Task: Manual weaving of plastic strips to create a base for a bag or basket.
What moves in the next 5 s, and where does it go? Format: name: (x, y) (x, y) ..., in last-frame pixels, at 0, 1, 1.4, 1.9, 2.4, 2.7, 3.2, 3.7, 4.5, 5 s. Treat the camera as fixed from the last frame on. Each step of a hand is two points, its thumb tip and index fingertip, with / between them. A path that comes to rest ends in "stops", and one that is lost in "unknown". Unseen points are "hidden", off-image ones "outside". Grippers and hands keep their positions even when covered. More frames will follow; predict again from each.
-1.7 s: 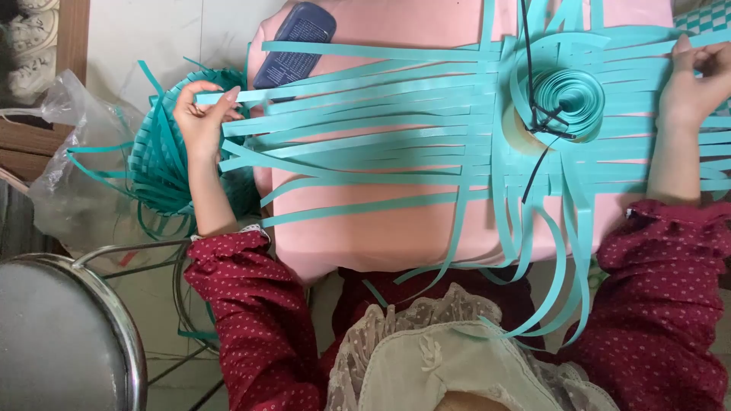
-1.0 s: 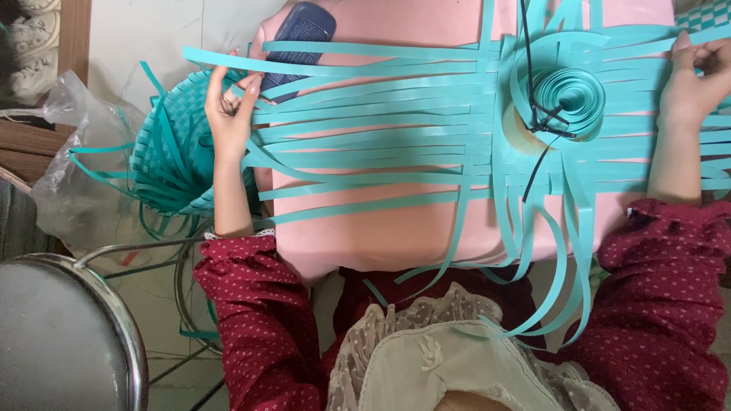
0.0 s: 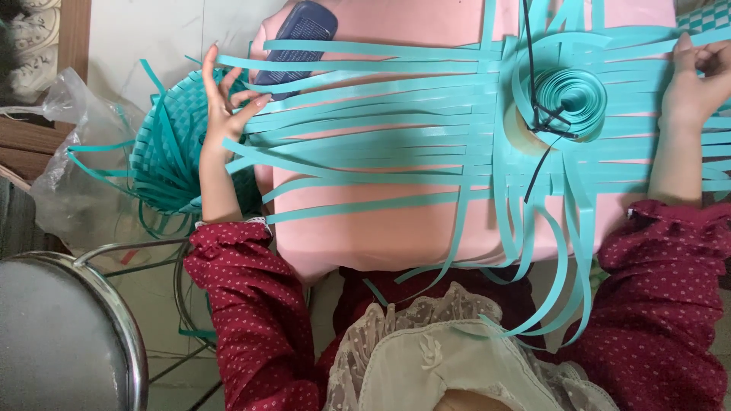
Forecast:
left hand: (266, 100)/(213, 49) (256, 109)/(237, 69) (255, 107)/(237, 71) (250, 100)/(240, 74) (255, 113)/(234, 76) (250, 105)/(234, 75) (252, 88)/(183, 18) (416, 127)/(431, 72) (409, 119)/(406, 76) (401, 114)/(386, 76)
right hand: (690, 37)/(699, 57) (707, 43)/(706, 62) (721, 45)/(712, 62) (721, 48)/(713, 63) (719, 46)/(709, 60) (718, 46)/(709, 62) (713, 43)/(713, 59) (679, 36)/(683, 42) (628, 48)/(624, 41) (615, 53)/(623, 43)

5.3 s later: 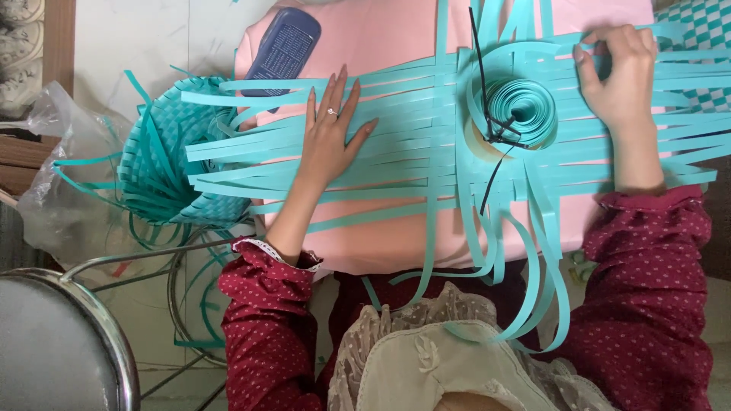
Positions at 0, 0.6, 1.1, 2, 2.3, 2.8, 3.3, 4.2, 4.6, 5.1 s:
left hand: (374, 124)/(359, 81) (344, 97)/(340, 91) (396, 79)/(375, 61) (236, 110)/(217, 110) (356, 108)/(365, 72) (388, 80)/(370, 82) (304, 96)/(300, 104) (218, 86)/(202, 87) (222, 101)/(212, 91) (230, 113)/(224, 114)
right hand: (584, 52)/(586, 43) (591, 44)/(588, 46) (574, 50)/(587, 50) (596, 47)/(600, 44) (602, 44)/(609, 47) (604, 45)/(610, 42) (648, 36)/(666, 35) (675, 27)/(717, 30) (644, 33)/(640, 25) (621, 30)/(632, 27)

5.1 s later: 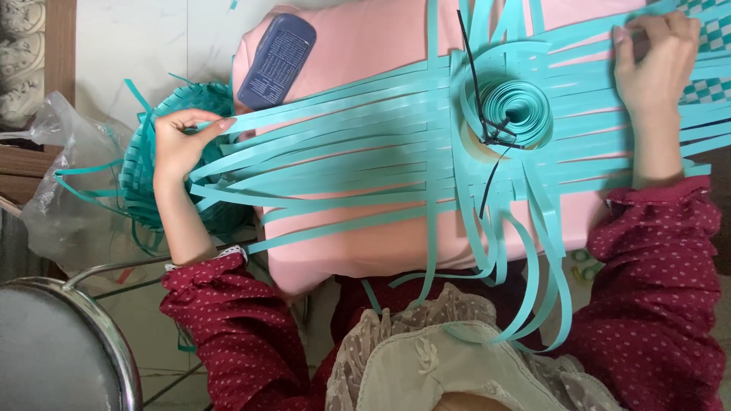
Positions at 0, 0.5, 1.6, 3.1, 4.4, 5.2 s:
left hand: (230, 121)/(224, 123) (205, 106)/(200, 117) (207, 112)/(200, 124) (227, 135)/(232, 132) (157, 117)/(127, 107) (440, 129)/(420, 80)
right hand: (619, 29)/(631, 25) (635, 11)/(645, 45) (655, 1)/(663, 49) (627, 14)/(702, 0) unknown

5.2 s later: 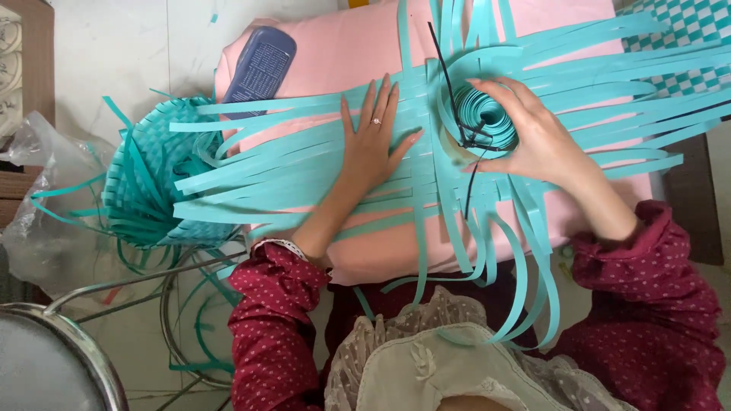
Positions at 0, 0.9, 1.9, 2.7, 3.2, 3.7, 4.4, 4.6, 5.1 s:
tape roll holding coiled turquoise strip: (480, 122) hidden (351, 35) stops
left hand: (420, 133)/(397, 87) (415, 134)/(391, 89) (405, 142)/(386, 96) (398, 148)/(380, 101) (420, 177)/(403, 125) (391, 206)/(385, 164) (383, 207)/(384, 170) stops

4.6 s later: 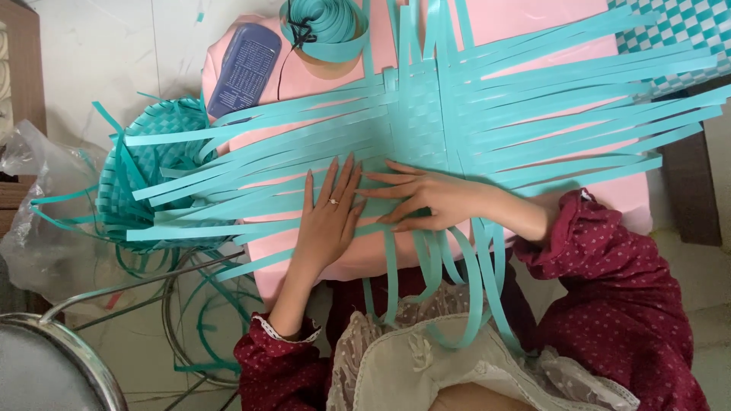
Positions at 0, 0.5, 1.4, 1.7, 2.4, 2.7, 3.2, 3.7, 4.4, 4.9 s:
turquoise woven strip base: (424, 131) (423, 131) (425, 130) (424, 131) (431, 133) (435, 138) stops
left hand: (363, 204)/(362, 167) (363, 203)/(363, 167) (364, 205)/(364, 168) (364, 204)/(363, 168) (390, 192)/(383, 140) (493, 96)/(498, 49) (498, 94)/(494, 45) (497, 94)/(491, 45) (493, 95)/(487, 43) (455, 80)/(470, 29)
right hand: (393, 231)/(379, 227) (401, 235)/(386, 231) (401, 246)/(390, 230) (393, 241)/(387, 230) (500, 76)/(495, 68) (570, 11)/(579, 22) (557, 39)/(596, 22) (611, 38)/(626, 26) outside (505, 46)/(499, 71)

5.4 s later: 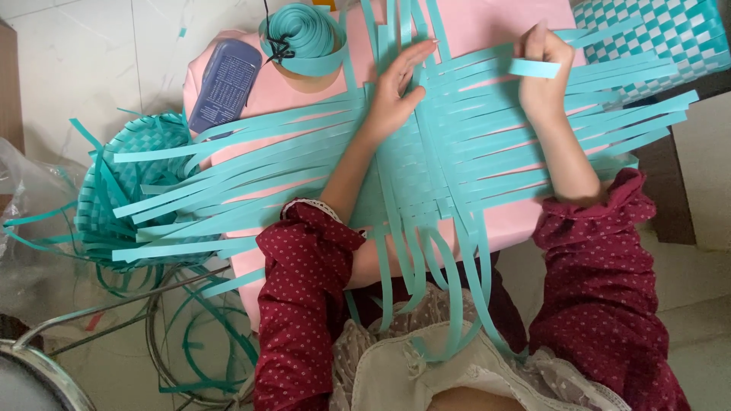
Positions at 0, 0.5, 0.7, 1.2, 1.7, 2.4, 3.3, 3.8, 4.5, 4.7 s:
left hand: (419, 90)/(433, 44) (416, 87)/(430, 46) (414, 85)/(429, 47) (410, 85)/(440, 66) (424, 80)/(431, 80) (425, 81)/(433, 74) (416, 75)/(425, 84) (436, 84)/(426, 95) (407, 84)/(430, 63) (407, 87)/(427, 70)
right hand: (540, 26)/(521, 67) (547, 25)/(535, 65) (531, 41)/(527, 69) (485, 51)/(510, 72) (486, 53)/(504, 78) (475, 58)/(498, 79) (445, 81)/(475, 92) (434, 43)/(453, 66) (442, 75)/(458, 88) (434, 80)/(455, 91)

